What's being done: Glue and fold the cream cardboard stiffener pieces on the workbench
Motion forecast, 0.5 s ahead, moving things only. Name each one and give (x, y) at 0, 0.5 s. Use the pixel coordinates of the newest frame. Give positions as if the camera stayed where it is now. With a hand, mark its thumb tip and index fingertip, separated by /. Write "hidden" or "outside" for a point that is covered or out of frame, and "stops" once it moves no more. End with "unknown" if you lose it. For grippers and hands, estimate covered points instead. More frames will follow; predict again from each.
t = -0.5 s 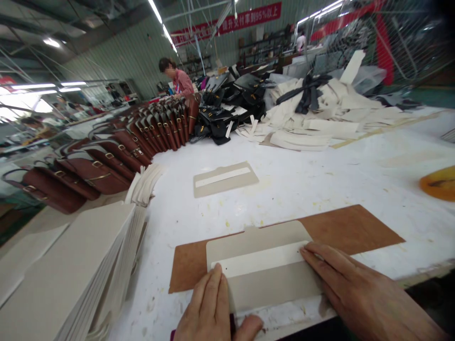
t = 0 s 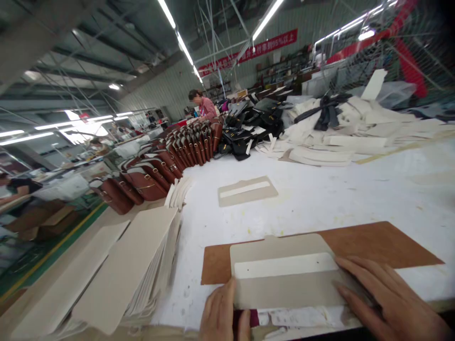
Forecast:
cream cardboard stiffener with tab: (286, 272) (261, 224)
narrow white strip: (284, 266) (259, 222)
right hand: (343, 288)/(333, 263) (303, 210)/(297, 202)

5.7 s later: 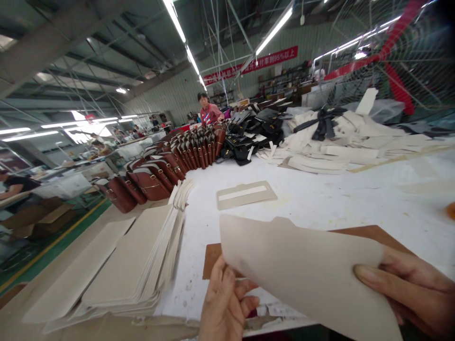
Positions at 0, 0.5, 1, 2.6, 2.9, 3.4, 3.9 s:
glue bottle with green nozzle: (451, 211) (451, 211) (451, 211) (423, 249) (408, 263) (392, 255) (374, 254)
cream cardboard stiffener with tab: (299, 270) (290, 273) (286, 272) stops
left hand: (231, 269)/(231, 254) (237, 282)/(238, 268) (237, 281)/(239, 274) (303, 322)/(309, 280) (302, 340)/(308, 280) (300, 321)/(306, 280) (309, 322)/(307, 280)

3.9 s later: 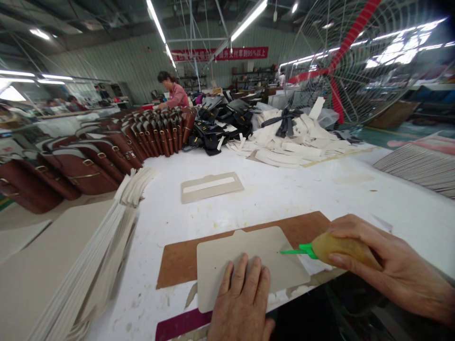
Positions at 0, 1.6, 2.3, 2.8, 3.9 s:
glue bottle with green nozzle: (340, 250) (328, 252) (315, 236) (225, 275) (202, 275)
left hand: (267, 310)/(267, 270) (262, 310)/(267, 270) (280, 314)/(268, 270) (203, 309)/(211, 294) (208, 307)/(213, 297)
right hand: (329, 257)/(329, 241) (317, 253)/(309, 248) (312, 237)/(314, 226) (254, 260)/(255, 252) (243, 259)/(242, 256)

